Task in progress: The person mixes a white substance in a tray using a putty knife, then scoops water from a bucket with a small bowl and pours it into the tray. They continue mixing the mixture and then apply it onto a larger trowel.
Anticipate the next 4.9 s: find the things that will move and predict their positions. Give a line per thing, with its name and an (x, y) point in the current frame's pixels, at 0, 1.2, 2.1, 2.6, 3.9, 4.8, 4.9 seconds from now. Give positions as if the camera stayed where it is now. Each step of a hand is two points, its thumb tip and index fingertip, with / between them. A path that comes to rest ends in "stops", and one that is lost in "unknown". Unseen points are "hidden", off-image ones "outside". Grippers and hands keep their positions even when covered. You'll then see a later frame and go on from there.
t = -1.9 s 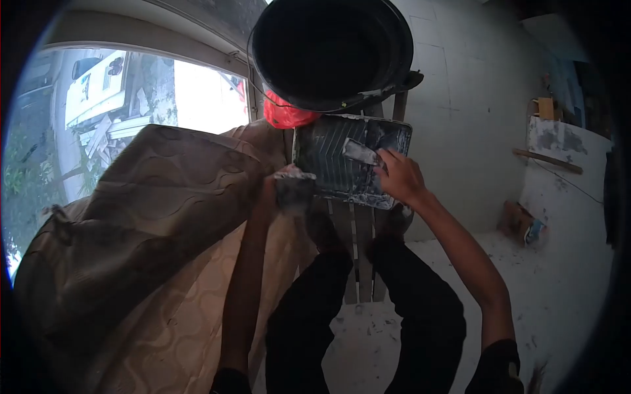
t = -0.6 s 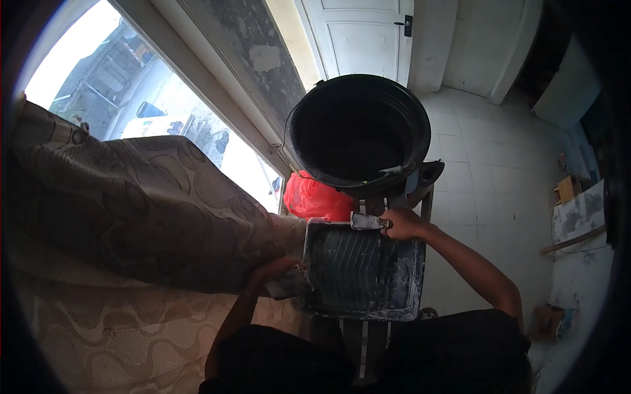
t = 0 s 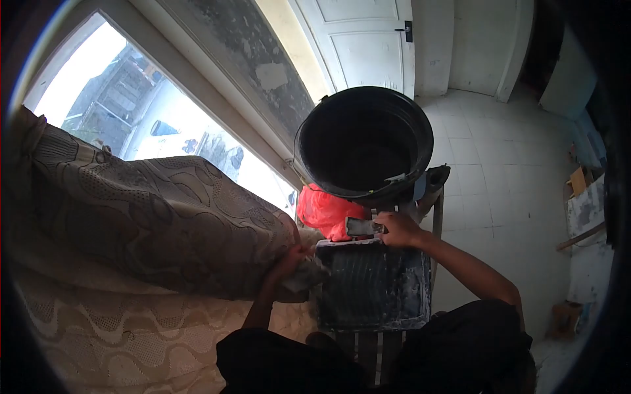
narrow putty knife: (367, 228) (350, 222) (363, 221) (369, 220) (414, 292) hidden hidden
wide metal trowel: (307, 273) (312, 258) (319, 256) (325, 251) (319, 266) (321, 264) (324, 262)
red plastic bag: (329, 212) (325, 222) (334, 223) (344, 222) stops
left hand: (309, 251)/(311, 253) (315, 253)/(318, 245) (321, 244)/(329, 234) (324, 251)/(319, 229) (310, 245)/(320, 235) (327, 252)/(330, 242) (328, 248)/(331, 243)
right hand: (378, 237)/(373, 229) (358, 233)/(358, 219) (343, 231)/(344, 223) (374, 225)/(371, 219) (434, 296)/(422, 294) (366, 225)/(366, 215) (365, 226)/(366, 219)

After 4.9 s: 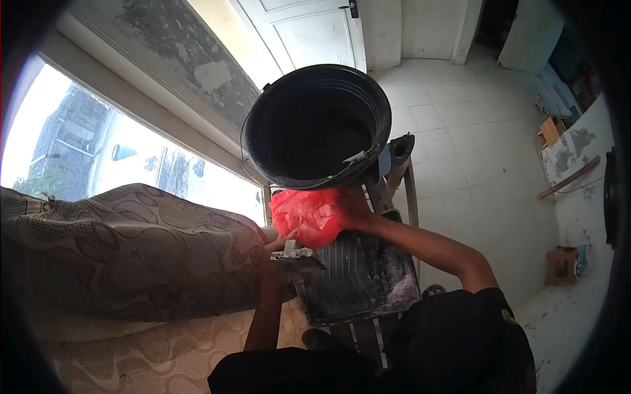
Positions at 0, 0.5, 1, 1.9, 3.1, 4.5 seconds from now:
narrow putty knife: hidden hidden (334, 208) (407, 280) (392, 254) (337, 209)
wide metal trowel: (297, 261) (311, 249) (295, 254) (292, 300) (309, 293) (308, 292)
left hand: (298, 245)/(300, 239) (309, 231)/(316, 218) (295, 227)/(305, 218) (271, 288)/(283, 278) (301, 288)/(309, 277) (297, 281)/(310, 275)
right hand: (334, 213)/(334, 205) (318, 209)/(320, 195) (341, 209)/(336, 202) (429, 286)/(413, 283) (406, 255)/(396, 247) (350, 208)/(345, 201)

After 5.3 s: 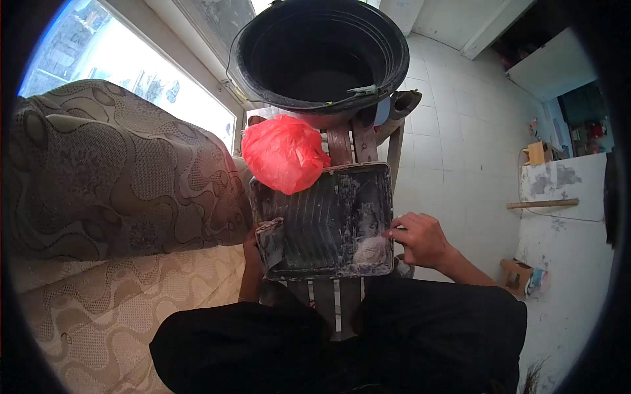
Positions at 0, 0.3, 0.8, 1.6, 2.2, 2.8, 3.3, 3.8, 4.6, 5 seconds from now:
narrow putty knife: (383, 236) (377, 229) (314, 247) (307, 257) stops
small blue plastic bowl: (381, 112) (381, 112) (381, 112) (380, 112) (432, 37) (330, 72) (322, 44) (356, 39) (380, 227) (379, 235)
right hand: (405, 244)/(391, 237) (399, 236)/(386, 227) (324, 272)/(317, 252) (364, 128)/(375, 138) (454, 65)/(460, 72) (340, 61)/(352, 66) (345, 30)/(352, 45) (396, 22)/(400, 45) (407, 223)/(409, 223) (403, 237)/(408, 232)

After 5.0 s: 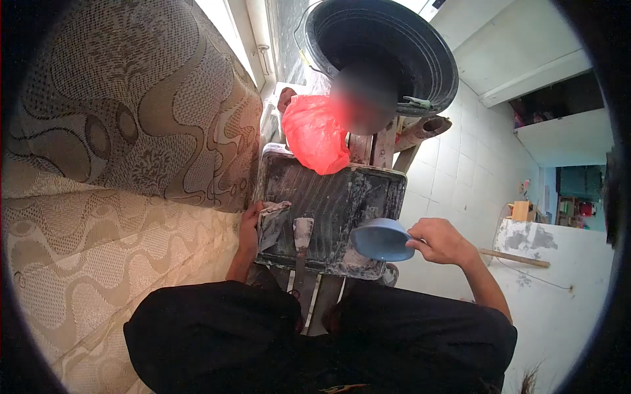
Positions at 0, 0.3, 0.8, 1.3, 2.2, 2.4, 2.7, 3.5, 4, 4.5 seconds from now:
small blue plastic bowl: (383, 239) (380, 243) (391, 237) (401, 224) (443, 59) (435, 49) (437, 46) (467, 85) (423, 153) (408, 134)
right hand: (409, 246)/(413, 243) (407, 251)/(411, 250) (423, 238)/(424, 234) (432, 226)/(432, 222) (477, 88)/(480, 87) (458, 74)/(463, 72) (468, 75)/(472, 76) (497, 114)/(498, 109) (432, 173)/(427, 180) (400, 150)/(403, 159)

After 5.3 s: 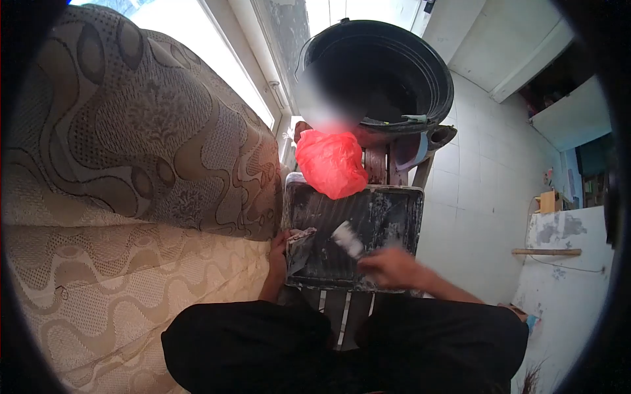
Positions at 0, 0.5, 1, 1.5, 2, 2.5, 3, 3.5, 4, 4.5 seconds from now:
narrow putty knife: (355, 248) (399, 230) (400, 240) (399, 235) (401, 221) (402, 238) (400, 250) (400, 258) (394, 264) (402, 260)
wide metal trowel: (299, 248) (299, 249) (300, 246) (296, 238) (302, 235) stops
black paint tray: (352, 236) (352, 238) (356, 237) (350, 223) (353, 218) stops
left hand: (282, 234)/(295, 233) (285, 235)/(297, 235) (287, 234)/(292, 239) (284, 228)/(287, 229) stops
right hand: (368, 273)/(362, 268) (419, 225)/(409, 219) (408, 245)/(408, 243) (413, 238)/(414, 238) (411, 213)/(413, 213) (415, 244)/(413, 238) (417, 262)/(415, 254) (417, 272)/(413, 264) (412, 280)/(408, 270) (416, 278)/(416, 269)

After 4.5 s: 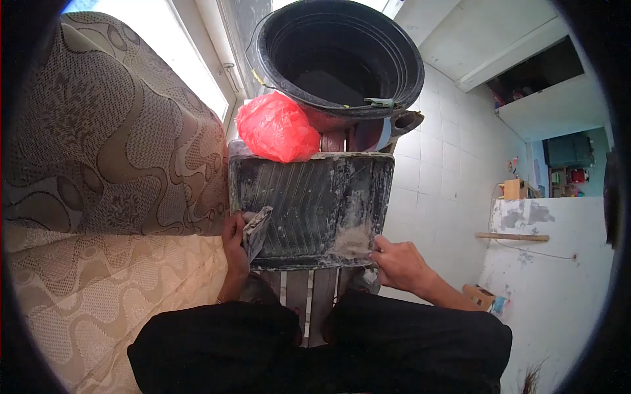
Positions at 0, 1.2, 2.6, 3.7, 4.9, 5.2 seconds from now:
narrow putty knife: (365, 252) (361, 237) (359, 226) (365, 246) (362, 248) (358, 240)
right hand: (380, 271)/(380, 263) (378, 249)/(374, 243) (376, 235)/(366, 229) (380, 258)/(382, 253) (378, 260)/(376, 254) (375, 252)/(372, 245)

